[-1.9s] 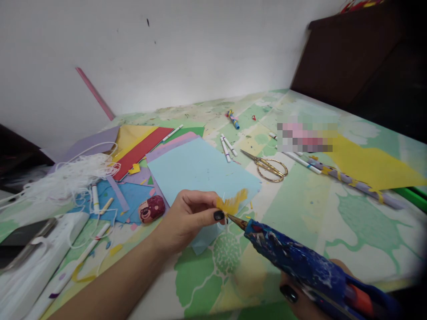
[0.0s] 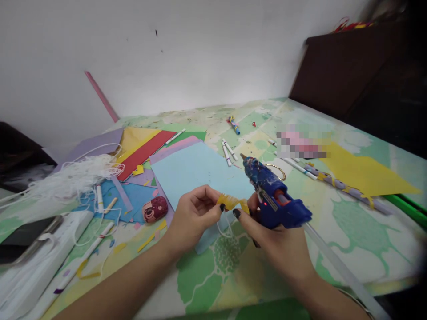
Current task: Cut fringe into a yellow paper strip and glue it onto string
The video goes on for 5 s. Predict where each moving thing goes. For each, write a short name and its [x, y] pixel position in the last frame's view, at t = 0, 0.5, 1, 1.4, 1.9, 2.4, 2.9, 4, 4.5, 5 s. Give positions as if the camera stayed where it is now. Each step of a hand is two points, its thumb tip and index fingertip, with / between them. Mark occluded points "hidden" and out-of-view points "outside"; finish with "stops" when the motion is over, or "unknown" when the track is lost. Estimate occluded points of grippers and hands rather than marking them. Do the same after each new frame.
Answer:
blue hot glue gun: [272, 196] [266, 195] [268, 196] [282, 192] [265, 191] [263, 192] [261, 193] [375, 153] [378, 173] [378, 173]
short white string: [223, 229] [223, 231] [224, 230] [225, 229] [224, 230] [223, 231] [223, 231] [210, 224] [208, 219] [214, 224]
left hand: [228, 205]/[222, 205] [227, 209]/[222, 209] [225, 208]/[215, 202] [227, 206]/[225, 200] [227, 205]/[224, 198] [226, 204]/[223, 193] [226, 206]/[224, 192] [211, 201]/[212, 188] [212, 198]/[211, 183] [218, 202]/[215, 185]
right hand: [239, 209]/[251, 211] [235, 208]/[247, 209] [236, 208]/[247, 207] [244, 204]/[254, 194] [239, 209]/[246, 203] [240, 210]/[244, 205] [236, 211]/[241, 205] [358, 160]/[386, 163] [242, 174]/[239, 174] [218, 192]/[222, 198]

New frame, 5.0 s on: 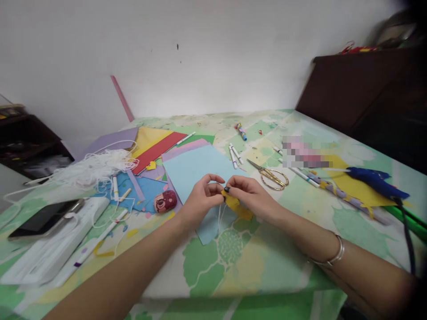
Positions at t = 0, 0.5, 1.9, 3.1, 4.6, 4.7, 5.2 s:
fringed yellow paper strip: [235, 204] [236, 205] [238, 205] [232, 189] [231, 191] [231, 191] [227, 201]
short white string: [220, 218] [219, 218] [220, 217] [220, 202] [219, 204] [219, 206] [216, 190]
left hand: [225, 199]/[223, 183] [226, 197]/[222, 181] [228, 199]/[225, 182] [229, 192]/[228, 191] [230, 193]/[227, 195] [233, 195]/[230, 196] [219, 175]/[225, 184]
right hand: [226, 189]/[229, 194] [227, 190]/[230, 194] [229, 193]/[229, 194] [235, 186]/[234, 188] [233, 190]/[231, 191] [233, 190]/[232, 191] [241, 178]/[243, 179]

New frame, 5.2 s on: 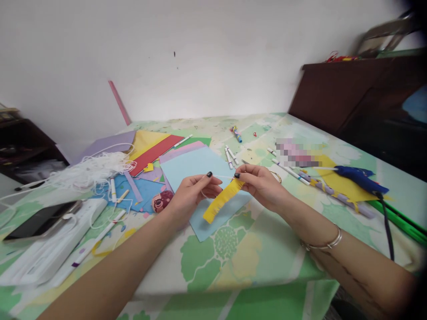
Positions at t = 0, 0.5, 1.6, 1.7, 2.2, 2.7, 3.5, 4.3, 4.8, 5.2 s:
fringed yellow paper strip: [222, 199] [232, 201] [238, 204] [236, 205] [239, 204] [247, 192] [237, 161] [218, 190] stops
short white string: [212, 188] [216, 176] [258, 181] [258, 181] [253, 193] [248, 206] hidden [241, 179] [241, 176] [237, 176]
left hand: [214, 175]/[220, 183] [198, 170]/[199, 172] [212, 178]/[213, 173] [221, 186]/[222, 177] [226, 195]/[226, 193] [212, 186]/[211, 185] [222, 262]/[231, 254] unknown
right hand: [236, 177]/[237, 177] [238, 180]/[237, 177] [239, 181]/[236, 174] [237, 184]/[233, 177] [238, 181]/[235, 174] [253, 166]/[250, 160] [248, 168]/[243, 153] [231, 204]/[221, 203] [232, 206]/[228, 203] [232, 205]/[227, 205]

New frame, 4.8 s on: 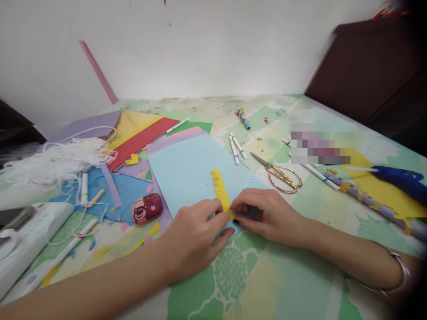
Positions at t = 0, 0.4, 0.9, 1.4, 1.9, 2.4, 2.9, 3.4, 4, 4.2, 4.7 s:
left hand: [230, 230]/[230, 224] [224, 218]/[230, 224] [226, 217]/[227, 218] [227, 214]/[231, 216] [224, 212]/[228, 216] [223, 211]/[228, 216] [224, 212]/[229, 213] [221, 211]/[224, 214] [223, 209]/[226, 213] [222, 209]/[224, 210] [223, 219]/[229, 219]
right hand: [239, 217]/[234, 214] [240, 216]/[233, 217] [239, 212]/[232, 217] [236, 212]/[235, 216] [239, 213]/[236, 212] [236, 210]/[235, 215] stops

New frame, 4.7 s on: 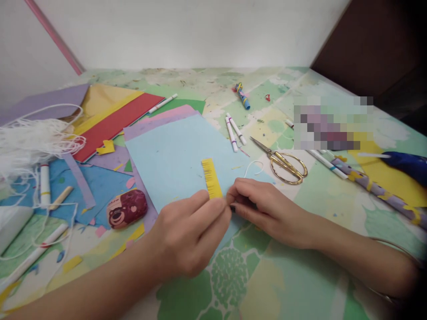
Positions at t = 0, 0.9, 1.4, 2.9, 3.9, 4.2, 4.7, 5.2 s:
fringed yellow paper strip: [211, 180] [220, 176] [237, 178] [240, 175] [246, 173] [241, 174] [231, 181] [228, 179]
short white string: [249, 166] [247, 171] [252, 166] [251, 177] [257, 176] [254, 177] [246, 180] [243, 179]
left hand: [221, 222]/[227, 220] [219, 204]/[224, 204] [221, 204]/[223, 204] [223, 197]/[224, 200] [234, 213]/[252, 195] [236, 203]/[243, 194] [229, 202]/[232, 198] [230, 195]/[233, 195]
right hand: [235, 205]/[234, 211] [239, 195]/[243, 210] [239, 195]/[238, 194] [234, 204]/[233, 205] [241, 192]/[242, 198] [242, 194]/[245, 200] [237, 205]/[238, 203] [237, 205]/[234, 201]

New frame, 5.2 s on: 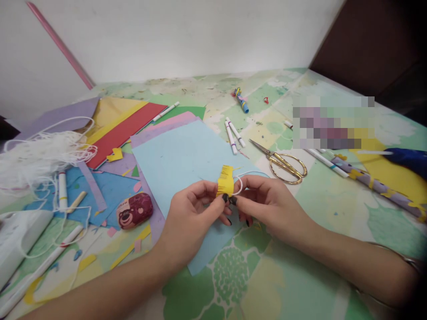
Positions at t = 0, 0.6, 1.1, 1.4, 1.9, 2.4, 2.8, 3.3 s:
short white string: [241, 180] [241, 181] [241, 180] [244, 179] [246, 178] [249, 175] [250, 176] [247, 179]
left hand: [229, 195]/[232, 195] [229, 204]/[233, 199] [233, 200]/[233, 198] [221, 200]/[221, 191] [227, 217]/[239, 209] [228, 222]/[239, 214] [230, 233]/[238, 222] [222, 210]/[233, 202]
right hand: [235, 205]/[233, 201] [238, 206]/[236, 207] [237, 200]/[241, 200] [236, 196]/[237, 196] [240, 200]/[240, 199] [240, 200]/[243, 205] [240, 203]/[245, 210] [242, 210]/[239, 205]

